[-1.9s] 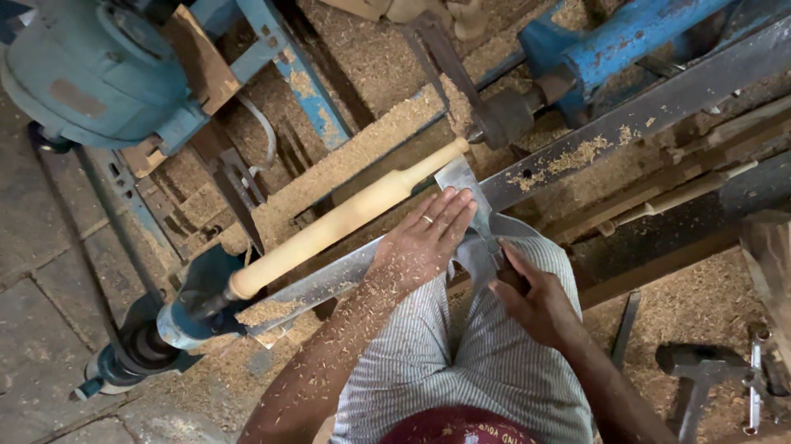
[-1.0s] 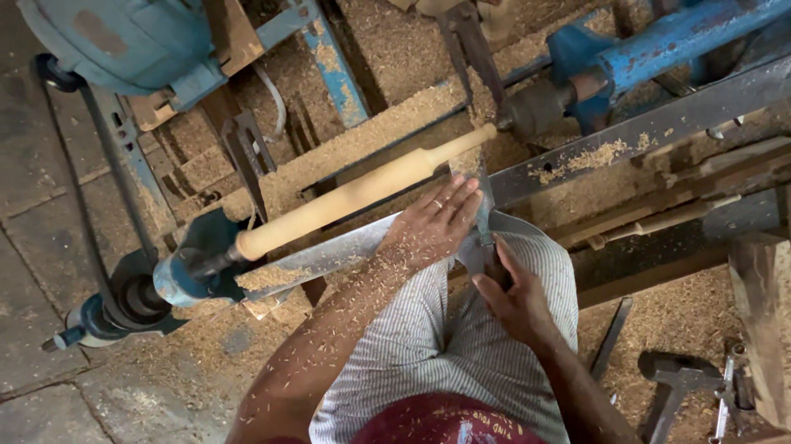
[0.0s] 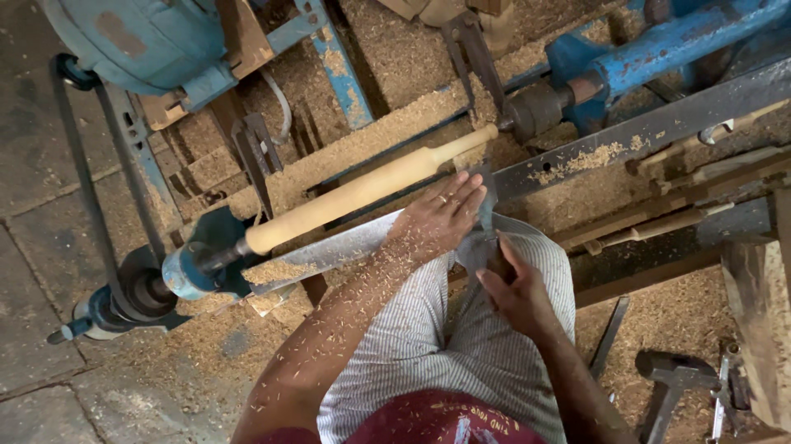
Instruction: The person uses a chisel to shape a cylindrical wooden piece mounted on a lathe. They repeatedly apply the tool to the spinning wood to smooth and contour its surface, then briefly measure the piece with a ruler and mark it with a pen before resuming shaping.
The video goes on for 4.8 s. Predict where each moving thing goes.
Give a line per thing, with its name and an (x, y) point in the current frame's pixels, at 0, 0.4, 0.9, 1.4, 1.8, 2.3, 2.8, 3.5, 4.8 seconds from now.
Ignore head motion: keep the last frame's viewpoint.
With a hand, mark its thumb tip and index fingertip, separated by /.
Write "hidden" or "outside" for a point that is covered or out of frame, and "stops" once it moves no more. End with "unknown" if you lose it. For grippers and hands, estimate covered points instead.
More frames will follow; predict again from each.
wide flat chisel: (480, 234) (486, 239) (567, 299) (573, 337) (608, 299) (479, 254) (561, 321) hidden hidden
narrow round-tipped gouge: hidden hidden hidden hidden hidden hidden (586, 368) (586, 368) (619, 385)
left hand: (476, 216)/(480, 187) (476, 217)/(480, 192) (403, 100)/(394, 90) (425, 194)/(421, 189) (338, 260)/(316, 235) (387, 189)/(370, 161) (370, 152)/(355, 118) (339, 193)/(322, 159) (422, 133)/(404, 105)
right hand: (481, 273)/(492, 230) (484, 276)/(496, 234) (562, 342)/(575, 320) (566, 382)/(573, 369) (586, 349)/(581, 328) (503, 297)/(498, 284) (554, 378)/(556, 368) (559, 363)/(563, 350) (600, 374)/(609, 362)

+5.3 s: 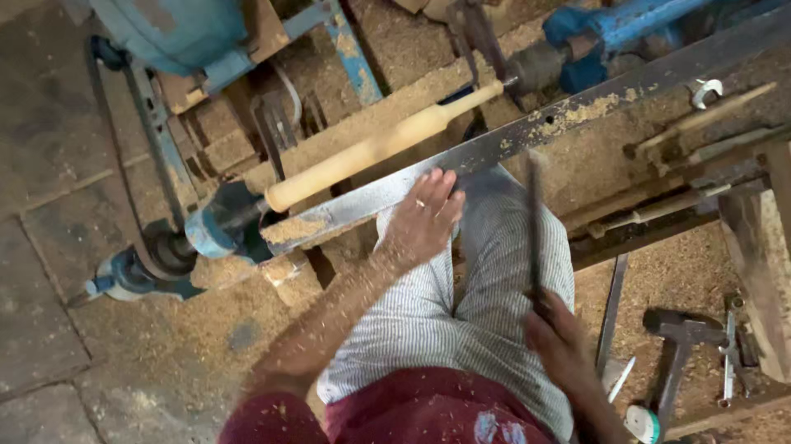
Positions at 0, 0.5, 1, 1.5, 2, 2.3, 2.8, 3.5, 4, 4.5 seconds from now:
narrow round-tipped gouge: (535, 265) (468, 216) (459, 210) (467, 218) (455, 233) (455, 246) (441, 250) (428, 254) (434, 248) (424, 252)
left hand: (457, 212)/(462, 185) (447, 206)/(472, 179) (448, 203)/(475, 172) (450, 202)/(468, 173) (452, 203)/(470, 171) (452, 205)/(473, 176) (432, 211)/(441, 186) (435, 212)/(454, 184) (430, 204)/(445, 183) (427, 214)/(443, 184)
right hand: (532, 318)/(527, 296) (482, 264)/(486, 244) (481, 255)/(481, 229) (495, 258)/(493, 226) (476, 264)/(479, 234) (480, 263)/(484, 233) (477, 265)/(473, 235) (455, 271)/(458, 242) (478, 266)/(477, 234) (466, 268)/(466, 239)

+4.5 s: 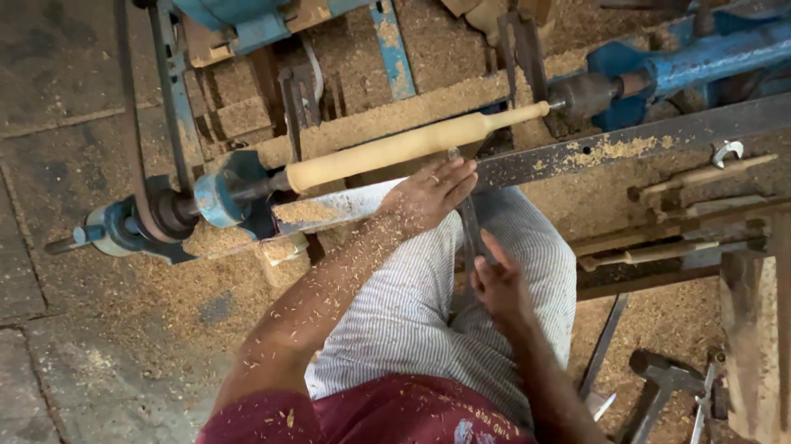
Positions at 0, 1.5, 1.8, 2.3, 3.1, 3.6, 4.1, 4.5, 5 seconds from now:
narrow round-tipped gouge: (473, 234) (453, 242) (432, 246) (410, 250) (393, 261) (593, 324) (529, 435) (506, 428) (517, 433)
left hand: (447, 204)/(470, 177) (447, 204)/(451, 169) (407, 204)/(425, 182) (403, 200)/(420, 176) (357, 227)/(365, 202) (280, 306)/(276, 285) (282, 344)/(283, 332) (274, 342)/(275, 330) (247, 339)/(247, 321)
right hand: (479, 262)/(480, 235) (457, 267)/(460, 237) (442, 268)/(441, 238) (415, 271)/(421, 242) (410, 276)/(404, 250) (573, 337)/(575, 324) (522, 438)/(540, 424) (500, 437)/(501, 431) (543, 438)/(540, 434)

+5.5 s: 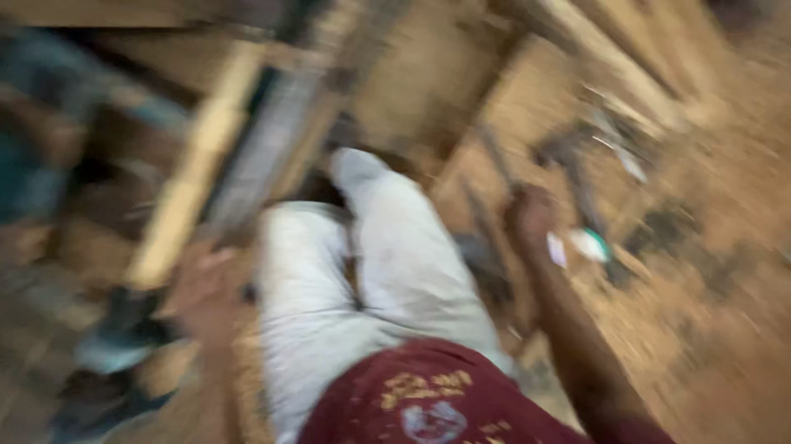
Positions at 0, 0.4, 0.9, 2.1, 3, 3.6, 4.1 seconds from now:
long narrow flat chisel: (517, 197) (429, 164) (316, 124) (325, 123) (337, 96) (345, 88) (345, 66)
left hand: (277, 273)/(273, 258) (347, 169)/(339, 151) (351, 156)/(335, 131) (358, 164)/(341, 124) (358, 162)/(341, 118) (368, 164)/(345, 112) (364, 143)/(334, 94)
right hand: (496, 195)/(499, 182) (459, 209)/(453, 187) (389, 196)/(383, 168) (403, 176)/(389, 152) (411, 142)/(394, 128) (409, 128)/(399, 126) (407, 106)/(390, 98)

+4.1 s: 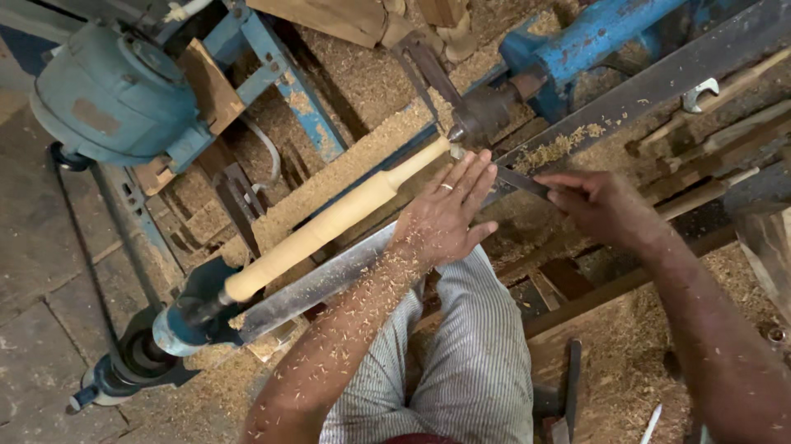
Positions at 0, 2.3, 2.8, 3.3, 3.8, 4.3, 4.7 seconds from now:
long narrow flat chisel: (539, 190) (645, 425) (604, 411) (604, 419) stops
white and green tape measure: outside outside outside (691, 427) outside outside outside
white pen: (650, 424) (650, 424) (650, 424) (650, 424) (650, 424) (650, 424) outside
left hand: (495, 226)/(490, 165) (307, 367)/(292, 341) (299, 363)/(289, 340) (439, 351)/(436, 330) (514, 403)/(519, 368) (477, 373)/(479, 338) (380, 361)/(391, 330)
right hand: (555, 203)/(540, 183) (607, 401)/(613, 387) (621, 400)/(627, 399) (629, 387)/(633, 379) (659, 425)/(683, 425) (657, 391)/(660, 384) (653, 363)/(668, 352)

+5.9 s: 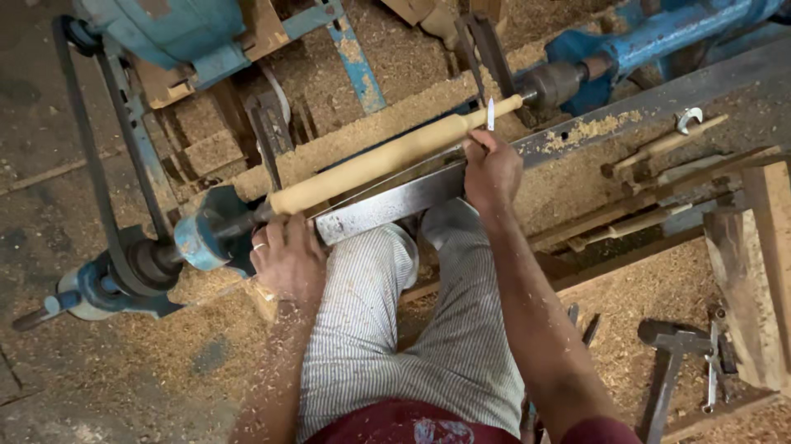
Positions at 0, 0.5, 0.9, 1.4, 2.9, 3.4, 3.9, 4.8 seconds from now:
white and green tape measure: (287, 234) (277, 252) (271, 260) (269, 260) (269, 252) (241, 308) (217, 312) (221, 278)
white pen: (491, 117) (490, 113) (484, 120) (473, 166) (374, 247) (433, 252) (382, 219) (348, 277)
left hand: (309, 228)/(296, 212) (329, 217)/(320, 205) (330, 212)/(321, 205) (330, 215)/(321, 204) (336, 210)/(322, 203) (313, 249)/(305, 242) (289, 243)/(283, 239) (279, 229)/(274, 220)
right hand: (470, 143)/(475, 138) (473, 133)/(484, 132) (468, 134)/(478, 131) (495, 175)/(498, 148) (375, 239)/(374, 212) (437, 233)/(430, 219) (379, 199)/(380, 184) (361, 251)/(357, 230)

